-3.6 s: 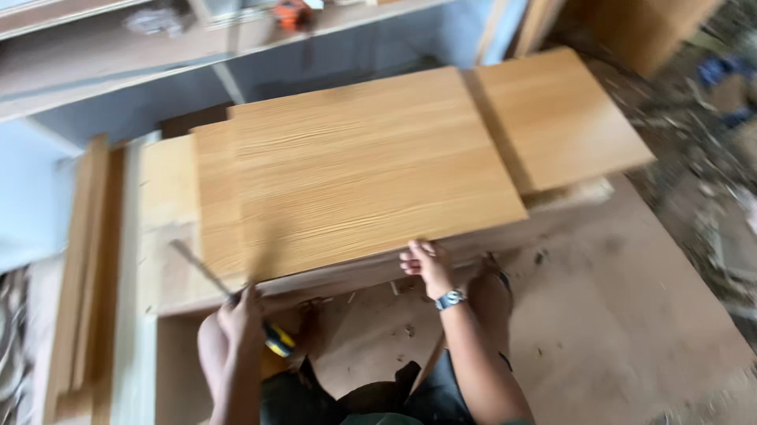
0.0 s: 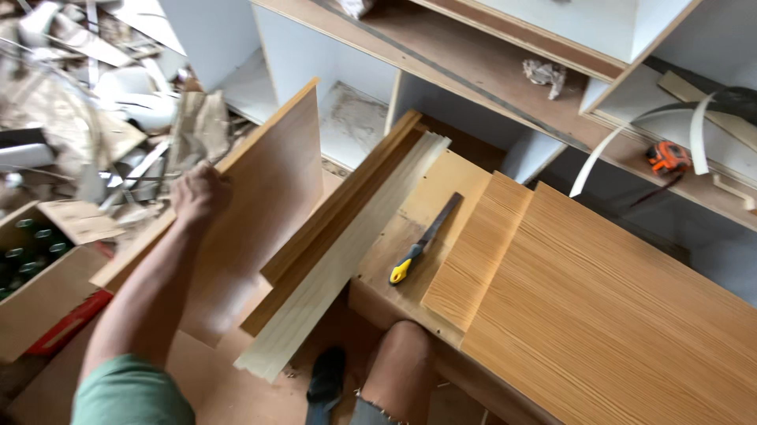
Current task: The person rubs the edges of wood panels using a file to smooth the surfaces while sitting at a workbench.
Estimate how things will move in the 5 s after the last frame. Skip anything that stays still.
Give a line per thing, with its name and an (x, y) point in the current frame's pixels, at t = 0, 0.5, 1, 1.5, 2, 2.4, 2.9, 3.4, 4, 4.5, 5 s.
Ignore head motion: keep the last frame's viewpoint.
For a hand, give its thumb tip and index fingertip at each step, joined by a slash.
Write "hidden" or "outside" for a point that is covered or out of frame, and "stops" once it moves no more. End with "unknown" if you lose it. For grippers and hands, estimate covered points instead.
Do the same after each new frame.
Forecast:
wood-grain panel with one white face: (242, 218) (331, 257) (478, 321) outside outside outside outside outside outside outside outside

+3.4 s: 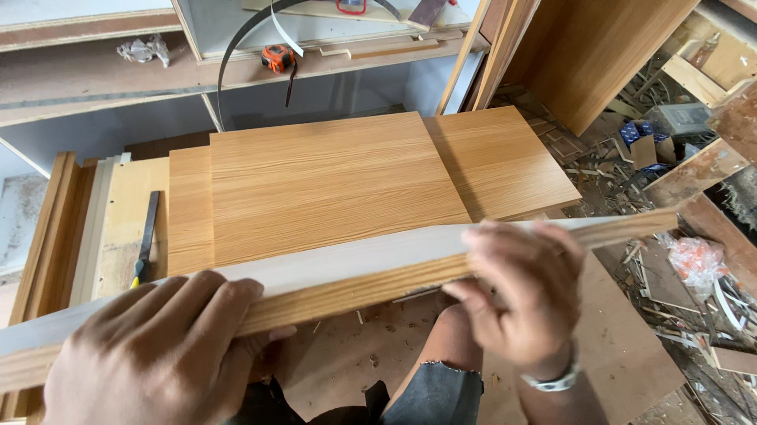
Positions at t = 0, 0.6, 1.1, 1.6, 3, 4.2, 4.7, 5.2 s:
wood-grain panel with one white face: (349, 277) (337, 213) (331, 192) (343, 175) (297, 162) (297, 142) (304, 147) (295, 159)
left hand: (223, 311)/(238, 312) (272, 209)/(231, 206) (256, 147)/(228, 131) (258, 114)/(227, 103) (314, 80)/(276, 66) (360, 73)/(365, 47) (244, 92)/(188, 69) (147, 145)/(68, 116)
right hand: (452, 287)/(473, 253) (500, 200)/(520, 157) (640, 105)/(626, 135) (610, 76)/(616, 91) (416, 77)/(428, 52) (408, 80)/(408, 55) (385, 103)/(394, 49) (403, 132)/(429, 85)

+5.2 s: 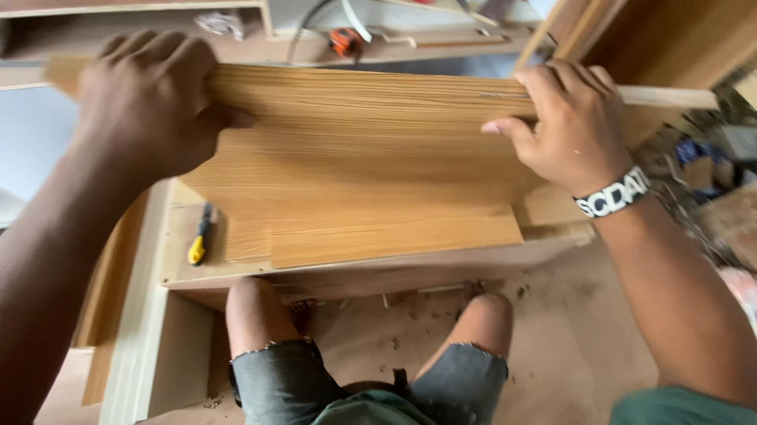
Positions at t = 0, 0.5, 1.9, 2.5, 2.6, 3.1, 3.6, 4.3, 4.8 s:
metal file with yellow and black handle: (202, 233) (202, 233) (209, 210) (349, 270) (375, 287) (443, 304) (437, 284) hidden hidden
wood-grain panel with one white face: (373, 142) (384, 211) (400, 190) (402, 192) (402, 192) (401, 193) (419, 188) (340, 213) (340, 213)
left hand: (251, 115)/(195, 83) (280, 277)/(280, 249) (217, 244)/(197, 236) (322, 342)/(325, 335) (360, 362)/(351, 341) (332, 234)/(297, 202) (366, 232)/(329, 198) (312, 303)/(306, 307) (145, 409)/(132, 399)
right hand: (483, 126)/(520, 84) (504, 238)/(497, 231) (443, 284)/(450, 244) (337, 331)/(335, 309) (352, 324)/(344, 331) (432, 331)/(431, 336) (444, 310)/(427, 307) unknown

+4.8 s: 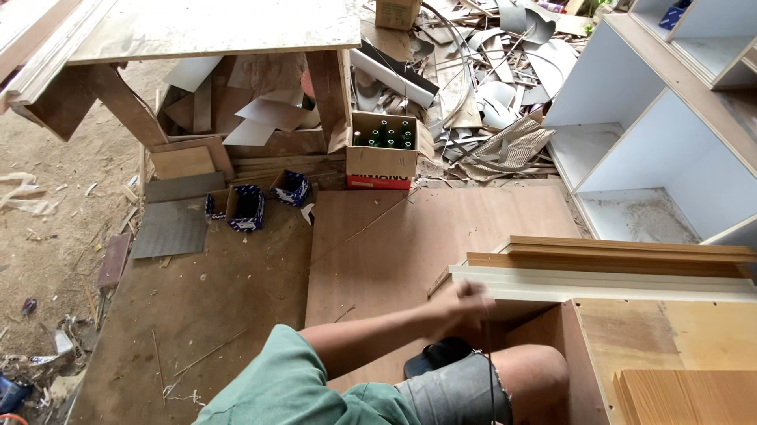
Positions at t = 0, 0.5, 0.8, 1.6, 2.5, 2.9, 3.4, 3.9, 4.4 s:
left hand: (493, 313)/(491, 297) outside/(588, 416) outside outside outside outside outside outside outside

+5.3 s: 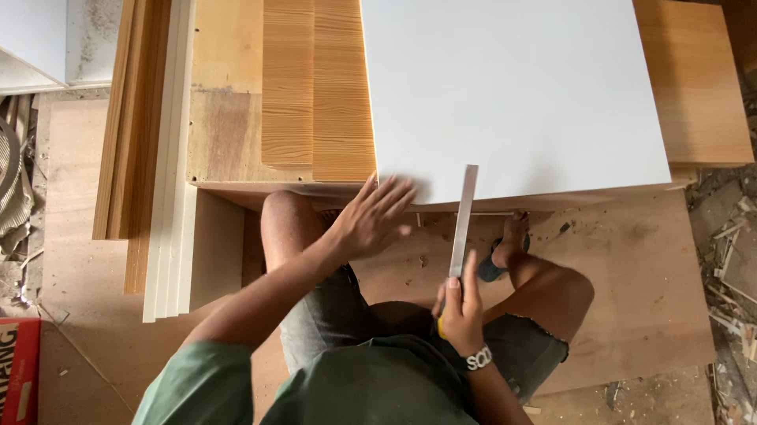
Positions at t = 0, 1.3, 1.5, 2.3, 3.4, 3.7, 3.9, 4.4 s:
metal file with yellow and black handle: (458, 250) (431, 214) (440, 219) (529, 250) (437, 257) (434, 222) (452, 252) (462, 210)
wood-grain panel with one white face: (511, 85) (508, 87) (508, 84) (517, 82) (494, 98) (493, 99) (495, 100) (490, 107)
left hand: (407, 233)/(415, 189) (395, 89)/(381, 59) (394, 88)/(384, 59) (471, 245)/(463, 189) (396, 101)/(349, 82) (392, 106)/(355, 76) (390, 101)/(356, 73) (400, 103)/(359, 76)
right hand: (452, 281)/(469, 251) (455, 248)/(442, 223) (459, 258)/(450, 232) (525, 285)/(533, 260) (467, 297)/(453, 266) (459, 258)/(443, 233) (474, 266)/(466, 240) (476, 254)/(470, 229)

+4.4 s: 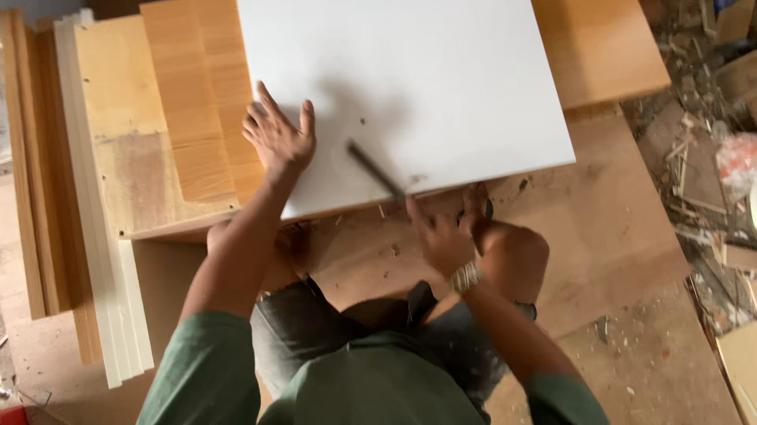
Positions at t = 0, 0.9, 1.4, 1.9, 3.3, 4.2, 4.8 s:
metal file with yellow and black handle: (397, 194) (445, 190) (525, 209) (539, 238) (458, 210) (523, 176) (517, 214)
wood-grain panel with one white face: (400, 85) (393, 83) (399, 79) (466, 95) (383, 86) (390, 81) (383, 85)
left hand: (309, 102)/(259, 84) (313, 105)/(262, 85) (393, 134)/(383, 93) (415, 186)/(429, 153) (399, 119)/(392, 89) (415, 136)/(418, 102) (429, 185)/(456, 150)
right hand: (422, 233)/(409, 210) (463, 227)/(452, 199) (528, 254)/(531, 227) (535, 291)/(525, 291) (483, 246)/(472, 221) (522, 216)/(529, 189) (529, 267)/(528, 248)

